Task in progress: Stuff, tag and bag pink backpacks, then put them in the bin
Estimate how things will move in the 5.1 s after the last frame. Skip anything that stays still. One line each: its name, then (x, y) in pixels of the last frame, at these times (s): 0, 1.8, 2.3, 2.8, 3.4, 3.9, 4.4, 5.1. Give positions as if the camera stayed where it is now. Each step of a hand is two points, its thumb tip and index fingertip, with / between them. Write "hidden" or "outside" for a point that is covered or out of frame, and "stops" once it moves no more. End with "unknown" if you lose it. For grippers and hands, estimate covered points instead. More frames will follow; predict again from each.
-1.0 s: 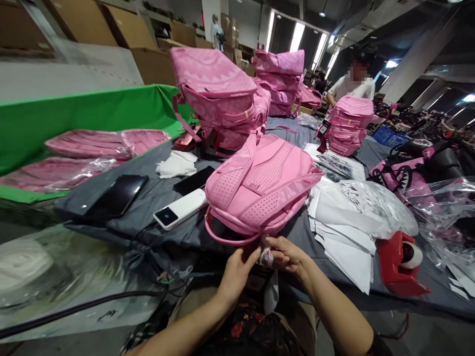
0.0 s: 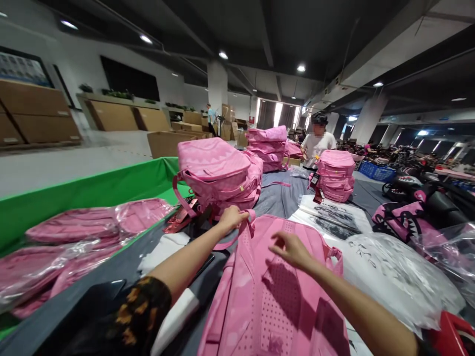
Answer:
pink backpack: (275, 292) (278, 313) (277, 299) (280, 295) (280, 308) (285, 300) (273, 313) (276, 297)
right hand: (267, 250)/(268, 243) outside (331, 234)/(331, 248) (322, 254)/(329, 253) (345, 253)/(356, 262) (360, 235)/(363, 238) (300, 228)/(304, 222) (295, 242)/(298, 233)

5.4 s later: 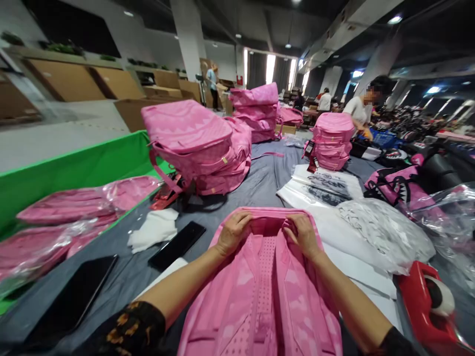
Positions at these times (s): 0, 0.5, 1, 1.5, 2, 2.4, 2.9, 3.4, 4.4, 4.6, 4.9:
pink backpack: (261, 284) (264, 288) (266, 249) (268, 258) (260, 266) (261, 252) (265, 254) (264, 273) (267, 261) stops
left hand: (250, 224)/(255, 220) (258, 211)/(257, 213) (287, 231)/(278, 210) (282, 226)/(279, 208) (272, 213)/(275, 206) (276, 311)/(266, 317) (268, 283)/(274, 275) (265, 281)/(269, 254) (277, 253)/(278, 228) stops
right hand: (285, 229)/(285, 222) (280, 216)/(281, 214) (286, 209)/(281, 205) (291, 208)/(292, 201) (265, 261)/(265, 242) (268, 251)/(266, 237) (254, 344)/(251, 340) (254, 324)/(255, 315) (300, 206)/(303, 208) (305, 201)/(308, 205) (314, 187)/(317, 195)

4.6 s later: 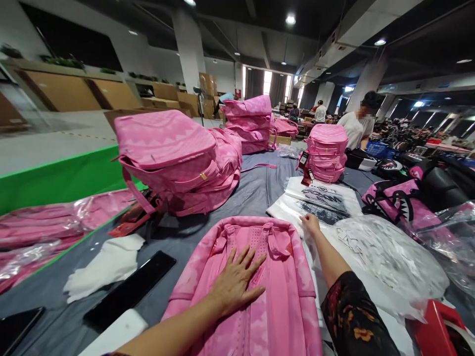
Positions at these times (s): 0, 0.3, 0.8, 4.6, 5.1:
clear plastic bag: (315, 208) (317, 206) (250, 246) outside (232, 350)
left hand: (264, 289)/(266, 255) (266, 288)/(267, 255) (236, 263)/(245, 266) outside outside
right hand: (300, 217)/(303, 222) (308, 202)/(313, 212) (251, 264)/(252, 267) outside outside

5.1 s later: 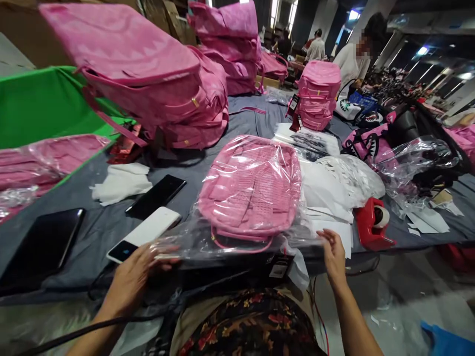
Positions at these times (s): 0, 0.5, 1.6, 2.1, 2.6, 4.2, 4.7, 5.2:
clear plastic bag: (249, 203) (254, 208) (254, 208) (254, 208) (254, 208) (254, 208) (275, 202) (258, 209)
black hang tags with white tissue: (282, 268) (281, 271) (285, 262) (276, 258) (283, 261) (298, 271) (308, 205) hidden
left hand: (154, 244)/(161, 242) (236, 322)/(251, 302) (286, 249)/(282, 250) (281, 250)/(276, 248) (290, 254)/(283, 253) (298, 271)/(300, 276) (305, 212)/(309, 210) (315, 207)/(314, 193)
right hand: (320, 238)/(320, 232) (288, 272)/(286, 263) (303, 251)/(301, 238) (289, 239)/(290, 241) (294, 267)/(291, 268) (323, 285)/(321, 275) (340, 200)/(328, 199) (320, 249)/(321, 239)

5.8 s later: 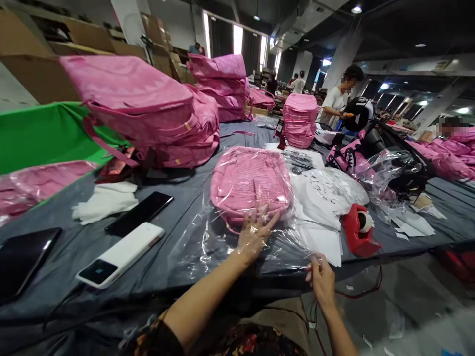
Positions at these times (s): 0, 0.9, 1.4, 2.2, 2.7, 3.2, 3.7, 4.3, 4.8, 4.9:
clear plastic bag: (246, 208) (255, 209) (254, 208) (243, 211) (249, 200) (249, 199) (247, 198) stops
left hand: (269, 228)/(277, 215) (178, 231)/(172, 243) (176, 239)/(172, 251) unknown
right hand: (312, 252)/(309, 252) (311, 232)/(311, 241) (309, 235)/(314, 243) (320, 254)/(323, 243) (326, 222)/(319, 227) (315, 212)/(311, 218) (316, 211)/(311, 217) (349, 221)/(349, 228) (369, 230)/(367, 240) (368, 230)/(369, 239)

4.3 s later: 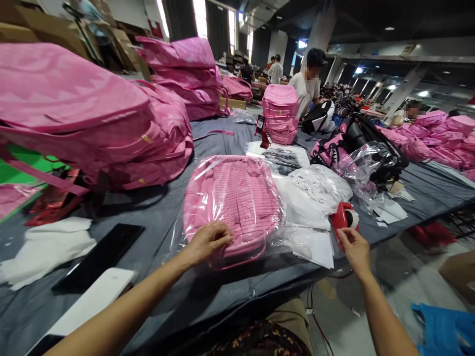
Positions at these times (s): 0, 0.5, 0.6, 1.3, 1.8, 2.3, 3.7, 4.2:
right hand: (341, 229)/(341, 232) (359, 230)/(357, 239) (358, 230)/(359, 238) (303, 232)/(306, 239) (258, 227)/(263, 215) (251, 244)/(265, 232) unknown

